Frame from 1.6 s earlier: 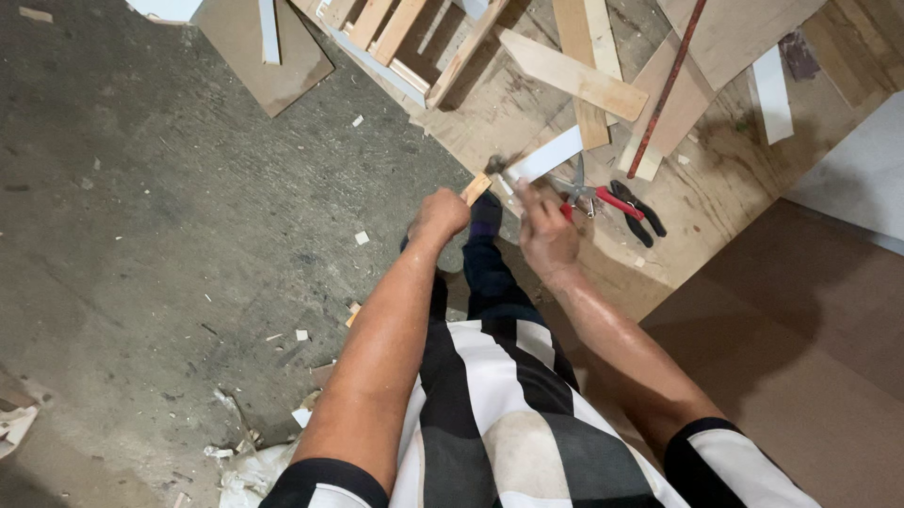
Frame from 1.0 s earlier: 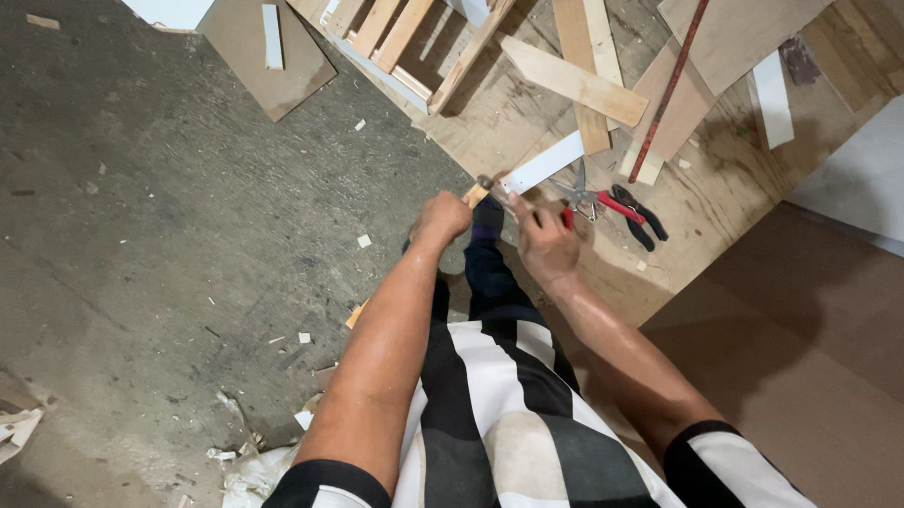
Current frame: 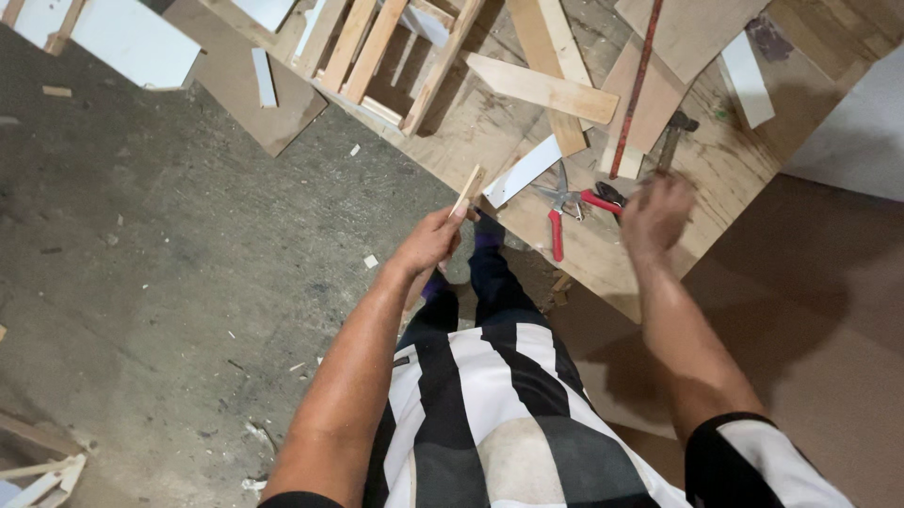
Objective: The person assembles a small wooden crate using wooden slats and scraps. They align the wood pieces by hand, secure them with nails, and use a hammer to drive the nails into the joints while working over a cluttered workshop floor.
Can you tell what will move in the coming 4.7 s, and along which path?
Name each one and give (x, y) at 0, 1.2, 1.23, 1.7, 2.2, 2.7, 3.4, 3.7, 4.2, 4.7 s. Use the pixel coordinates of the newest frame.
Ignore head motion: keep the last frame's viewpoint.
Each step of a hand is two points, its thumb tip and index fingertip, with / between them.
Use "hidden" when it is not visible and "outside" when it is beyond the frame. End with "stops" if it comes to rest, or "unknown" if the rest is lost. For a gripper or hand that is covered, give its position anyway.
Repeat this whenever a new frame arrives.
long narrow wooden slat: (444, 237) (472, 256) (471, 256) (453, 261) (409, 257) (408, 234) (418, 213) (389, 246) (254, 181) (168, 130)
black pliers: (613, 199) (520, 244) (520, 244) (519, 241) (538, 248) (550, 243) (576, 216) (554, 165) outside outside
left hand: (464, 206)/(476, 221) (500, 230)/(498, 257) (500, 231)/(497, 257) (494, 236)/(485, 259) (492, 253)/(475, 254) (497, 241)/(473, 241) (506, 226)/(488, 216) (459, 198)/(442, 215) (264, 99)/(281, 145) (167, 48)/(199, 95)
right hand: (634, 194)/(648, 180) (521, 249)/(516, 229) (522, 248)/(515, 228) (505, 244)/(503, 249) (529, 266)/(533, 261) (547, 262)/(561, 259) (578, 235)/(590, 228) (551, 181)/(560, 176) (347, 21)/(366, 24) outside

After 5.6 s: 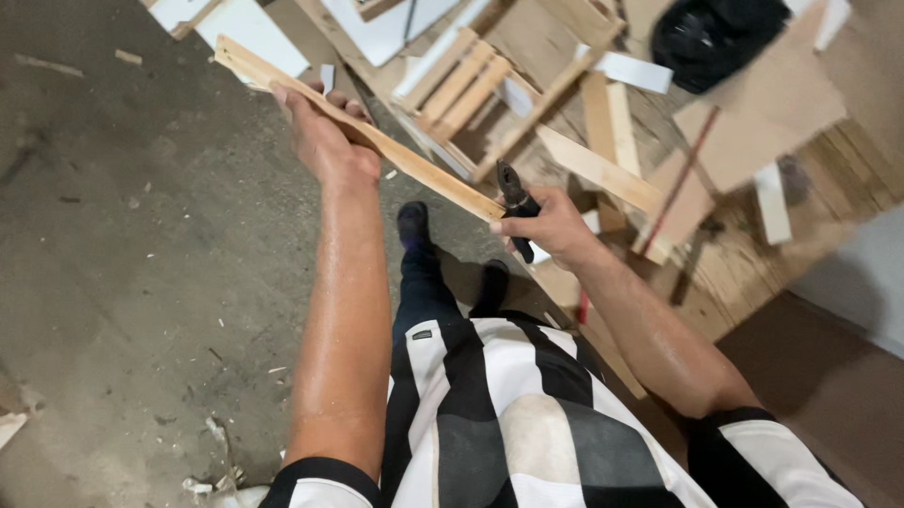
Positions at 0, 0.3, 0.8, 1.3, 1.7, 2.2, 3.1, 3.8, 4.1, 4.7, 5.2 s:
long narrow wooden slat: (362, 133) (434, 179) (451, 202) (502, 234) (510, 236) (554, 249) (577, 265) (564, 295) (534, 241) (565, 270) (652, 309)
hammer with wooden handle: (691, 260) (691, 260) (691, 260) (691, 260) (691, 260) (691, 260) (691, 260) (689, 258) (698, 231) (678, 226) (678, 226)
black pliers: (517, 206) (598, 225) (600, 239) (612, 168) (639, 139) stops
red hacksaw blade: (679, 181) (679, 181) (679, 181) (679, 181) (686, 161) (669, 186) (677, 199) (711, 206) (697, 212) (738, 306) (743, 345)
red-handled pruning shears: (583, 299) (583, 299) (583, 299) (583, 299) (583, 299) (583, 299) (583, 299) (606, 272) (570, 215) (558, 214) (558, 214)
left hand: (278, 90)/(318, 83) (362, 148)/(389, 140) (459, 195)/(461, 186) (521, 238)/(508, 210) (552, 233)/(550, 202) (595, 256)/(591, 222) (612, 277)/(621, 250) (589, 299)/(614, 284) (558, 240)/(583, 217) (598, 279)/(599, 247) (682, 328)/(688, 311)
right hand: (496, 227)/(500, 208) (569, 244)/(576, 235) (589, 249)/(594, 235) (620, 172)/(627, 165) (657, 197)/(681, 201) (652, 212)/(662, 214) (648, 257)/(664, 252) (675, 287)/(693, 286) (659, 256)/(677, 247) (687, 332)/(675, 338) (701, 375)/(697, 370)

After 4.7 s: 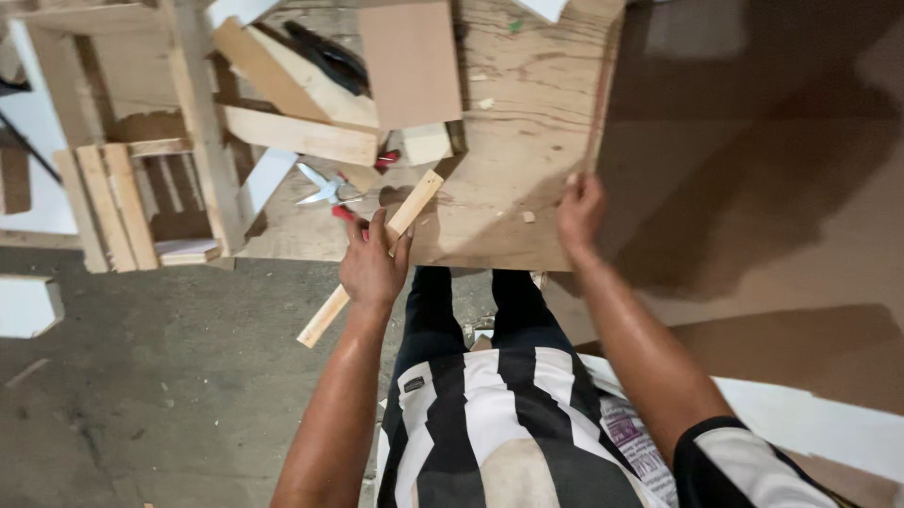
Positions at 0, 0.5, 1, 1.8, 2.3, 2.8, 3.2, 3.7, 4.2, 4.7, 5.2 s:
long narrow wooden slat: (370, 260) (487, 211) (543, 168) (537, 180) (536, 183) (542, 189) stops
red hacksaw blade: (603, 99) (632, 136) (634, 146) (607, 158) (597, 172) (606, 162) (600, 188) (599, 172) (592, 176) (593, 159) (593, 170)
left hand: (411, 234)/(383, 207) (534, 200)/(526, 177) (590, 180)/(597, 160) (595, 139)/(579, 98) (601, 154)/(588, 110) (602, 151)/(586, 112) (602, 148)/(589, 108) (599, 145)/(592, 105) (597, 144)/(589, 106) stops
right hand: (572, 175)/(570, 187) (614, 207)/(610, 203) (637, 212)/(646, 194) (617, 220)/(627, 194) (610, 230)/(614, 204) (609, 242)/(620, 214) (611, 246)/(621, 220) (607, 235)/(619, 209) (603, 242)/(610, 207) (598, 226)/(611, 192) (599, 231)/(611, 197)

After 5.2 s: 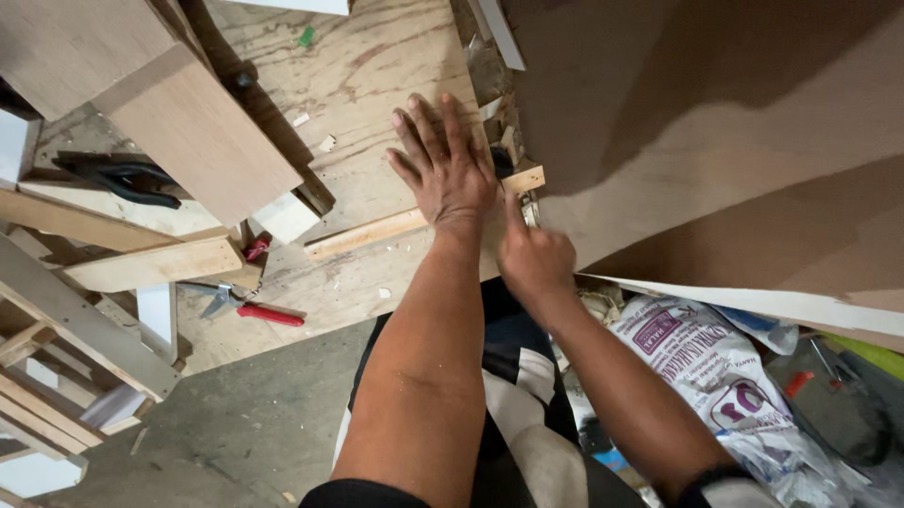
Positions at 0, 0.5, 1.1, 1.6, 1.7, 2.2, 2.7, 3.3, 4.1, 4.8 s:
red hacksaw blade: (489, 152) (491, 156) (488, 150) (496, 167) (497, 170) (496, 160) (485, 144) (485, 137) (484, 142) (500, 173)
right hand: (512, 234)/(511, 190) (513, 237)/(515, 185) (506, 210)/(513, 186) (516, 240)/(528, 213) (508, 241)/(519, 215) (518, 233)/(523, 226) (506, 217)/(518, 198) (503, 206)/(514, 200) (500, 206)/(516, 196) (507, 227)/(519, 201)

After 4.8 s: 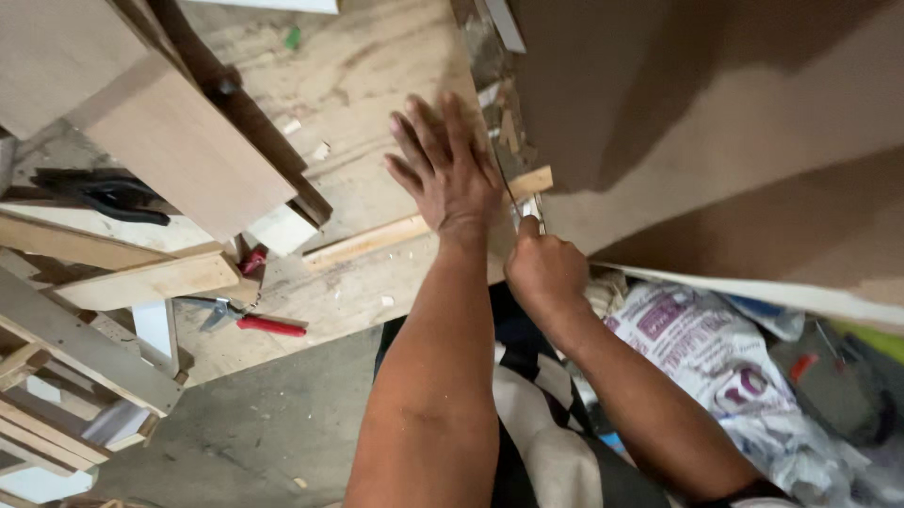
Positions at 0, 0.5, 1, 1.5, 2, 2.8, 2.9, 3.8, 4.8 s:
red hacksaw blade: (503, 176) (502, 175) (497, 168) (504, 175) (489, 137) (487, 146) (505, 181) (496, 159) (492, 150)
right hand: (512, 234)/(524, 205) (514, 226)/(521, 201) (514, 219)/(526, 187) (516, 235)/(522, 210) (508, 210)/(516, 198) (511, 219)/(516, 209) (516, 240)/(523, 223) (516, 230)/(512, 195) (515, 250)/(515, 194)

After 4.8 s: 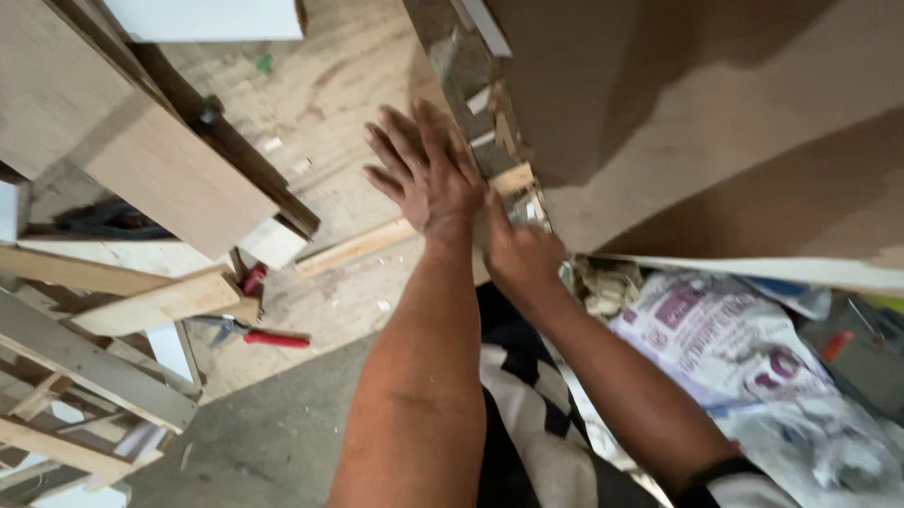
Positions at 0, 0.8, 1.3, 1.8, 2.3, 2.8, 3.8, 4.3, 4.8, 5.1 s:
red hacksaw blade: (470, 152) (473, 159) (472, 154) (477, 160) (476, 167) (474, 163) (476, 168) (485, 180) (471, 156) (475, 166)
right hand: (503, 248)/(497, 193) (507, 242)/(499, 192) (507, 238)/(496, 189) (506, 238)/(500, 188) (507, 244)/(494, 197) (510, 243)/(500, 193) (497, 225)/(506, 200) (500, 230)/(511, 230) (491, 216)/(500, 219) (498, 220)/(503, 232)

